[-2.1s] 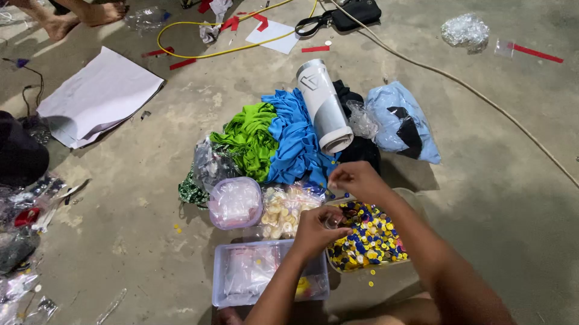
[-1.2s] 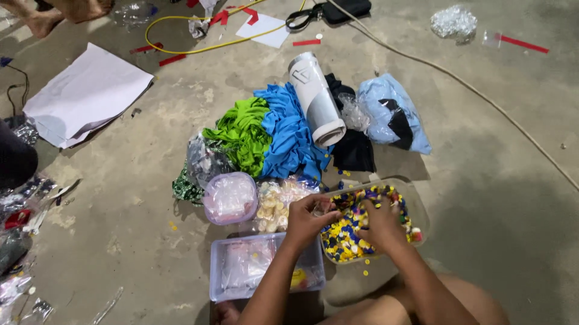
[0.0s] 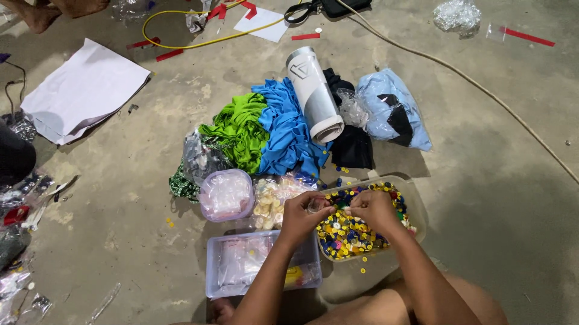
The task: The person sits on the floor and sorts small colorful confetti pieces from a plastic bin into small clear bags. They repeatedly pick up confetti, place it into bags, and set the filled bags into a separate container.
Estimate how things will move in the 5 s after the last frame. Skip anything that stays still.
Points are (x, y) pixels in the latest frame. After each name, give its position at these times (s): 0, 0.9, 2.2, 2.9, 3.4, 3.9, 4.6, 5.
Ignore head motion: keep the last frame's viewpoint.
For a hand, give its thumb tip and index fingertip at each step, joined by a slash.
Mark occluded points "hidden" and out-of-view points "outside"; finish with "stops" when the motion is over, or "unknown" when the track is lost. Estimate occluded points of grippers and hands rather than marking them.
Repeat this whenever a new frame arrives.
small clear plastic bag: (317, 206) (316, 206) (304, 199) (321, 207) (336, 215) (328, 213) (304, 201) (304, 204)
left hand: (333, 209)/(325, 196) (334, 209)/(325, 197) (318, 205)/(309, 191) (334, 218)/(325, 196) (352, 222)/(344, 205) (347, 217)/(337, 201) (292, 188)/(310, 184) (289, 191)/(316, 181)
right hand: (349, 208)/(350, 206) (371, 191)/(363, 192) (331, 210)/(331, 203) (336, 196)/(336, 197) (368, 186)/(351, 189) (370, 188)/(355, 187) (326, 225)/(327, 224) (327, 225)/(332, 224)

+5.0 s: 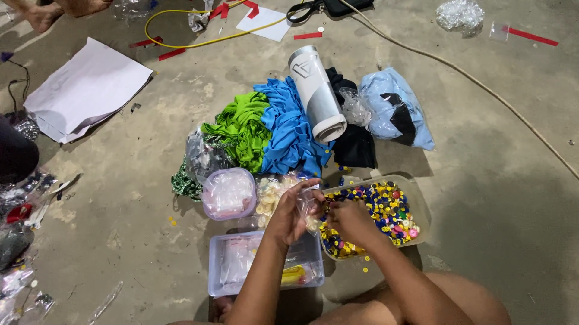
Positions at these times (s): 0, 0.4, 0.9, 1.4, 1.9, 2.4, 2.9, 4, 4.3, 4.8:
small clear plastic bag: (306, 202) (317, 207) (313, 206) (317, 203) (320, 207) (330, 215) (316, 206) (307, 202) (311, 202) (304, 199)
left hand: (292, 190)/(318, 179) (332, 217)/(331, 202) (332, 208)/(329, 198) (331, 208)/(322, 196) (335, 216)/(327, 201) (346, 225)/(341, 207) (336, 209)/(329, 198) (326, 202)/(316, 195) (332, 205)/(321, 194) (327, 200)/(314, 191)
right hand: (329, 224)/(334, 223) (347, 194)/(346, 191) (361, 210)/(358, 209) (366, 241)/(366, 238) (361, 218)/(358, 220) (346, 203)/(343, 197) (352, 219)/(352, 221) (337, 223)/(335, 222) (330, 220)/(329, 218) (333, 219)/(335, 224)

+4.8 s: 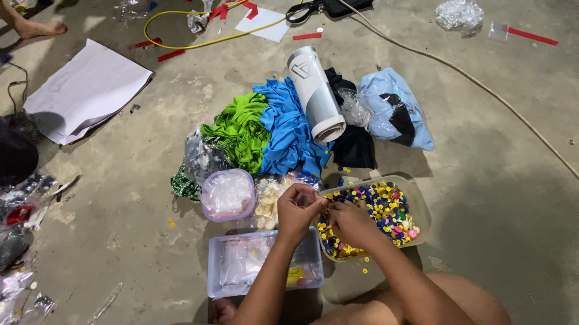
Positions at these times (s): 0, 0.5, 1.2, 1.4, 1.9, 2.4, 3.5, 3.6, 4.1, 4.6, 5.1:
small clear plastic bag: (304, 200) (324, 211) (312, 206) (313, 207) (312, 206) (315, 207) (314, 207) (315, 208) (323, 212) (319, 210) (317, 211)
left hand: (327, 201)/(314, 192) (338, 223)/(336, 208) (330, 207)/(325, 199) (329, 206)/(325, 198) (328, 205)/(324, 197) (330, 206)/(326, 199) (329, 207)/(325, 200) (329, 208)/(326, 200) (342, 216)/(336, 205) (336, 213)/(331, 202) (335, 213)/(330, 203)
right hand: (332, 220)/(334, 224) (345, 198)/(341, 200) (331, 225)/(347, 193) (341, 230)/(336, 205) (370, 204)/(379, 187) (335, 235)/(341, 200) (397, 217)/(399, 224) (397, 217)/(399, 223) (343, 207)/(342, 204) (402, 220)/(404, 215) (398, 218)/(402, 224)

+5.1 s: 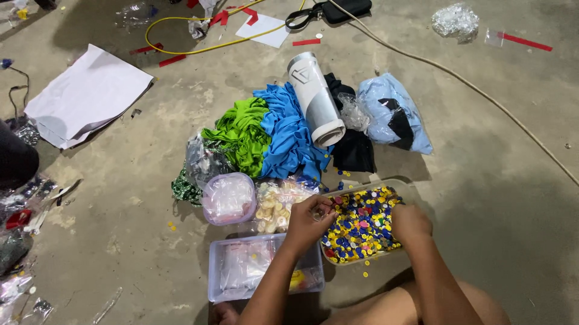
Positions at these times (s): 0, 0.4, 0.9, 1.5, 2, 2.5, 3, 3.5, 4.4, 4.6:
small clear plastic bag: (318, 214) (320, 214) (324, 216) (332, 217) (335, 219) (333, 224) (335, 220) (334, 211) (332, 208) (332, 204)
left hand: (336, 216)/(332, 207) (337, 216)/(333, 207) (340, 218)/(336, 208) (346, 223)/(344, 198) (333, 203)/(338, 204) (337, 207)/(335, 207) (326, 205)/(328, 208) (338, 203)/(332, 200) (330, 201)/(332, 203) (332, 203)/(330, 200)
right hand: (398, 222)/(402, 227) (398, 218)/(402, 227) (358, 208)/(359, 194) (343, 217)/(332, 220) (342, 208)/(343, 199) (337, 204)/(341, 198) (340, 199)/(349, 198) (337, 199)/(338, 198) (334, 203)/(334, 203) (328, 210)/(330, 204)

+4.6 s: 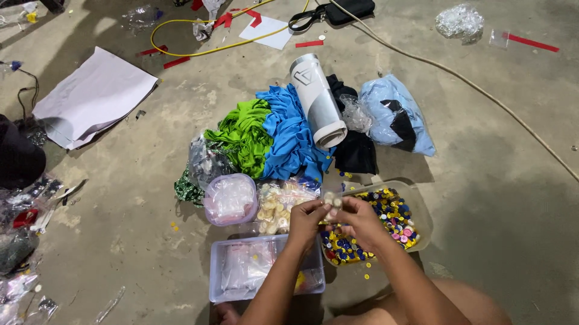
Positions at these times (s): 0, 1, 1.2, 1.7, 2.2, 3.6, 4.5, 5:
small clear plastic bag: (332, 205) (329, 208) (323, 212) (287, 197) (274, 196) hidden hidden hidden
small clear plastic bag: hidden hidden hidden hidden hidden (341, 216) (330, 216) (328, 219)
left hand: (333, 205)/(330, 202) (329, 211)/(326, 209) (322, 205)/(321, 206) (280, 199)/(270, 193) (285, 197)/(281, 195) (343, 230)/(335, 218) (342, 223)/(335, 221) (346, 235)/(341, 219)
right hand: (328, 211)/(330, 205) (328, 210)/(328, 208) (327, 208)/(326, 208) (301, 208)/(305, 197) (304, 252)/(301, 254) (347, 209)/(344, 208) (335, 221)/(329, 218) (335, 221)/(337, 231)

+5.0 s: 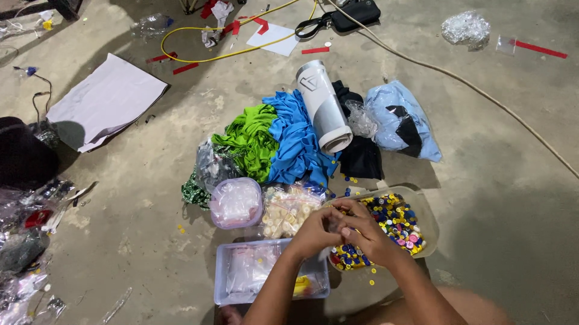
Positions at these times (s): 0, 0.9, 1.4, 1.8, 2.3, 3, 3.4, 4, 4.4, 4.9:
left hand: (350, 240)/(345, 223) (348, 226)/(338, 212) (347, 224)/(337, 212) (346, 224)/(336, 211) (346, 225)/(336, 211) (343, 224)/(336, 212) stops
right hand: (339, 226)/(341, 236) (368, 216)/(363, 211) (374, 225)/(371, 213) (380, 227)/(380, 216) (384, 209)/(380, 207) (384, 208)/(385, 211) (377, 223)/(381, 222) (375, 223)/(385, 229) (374, 227)/(383, 227) (375, 222)/(381, 231)

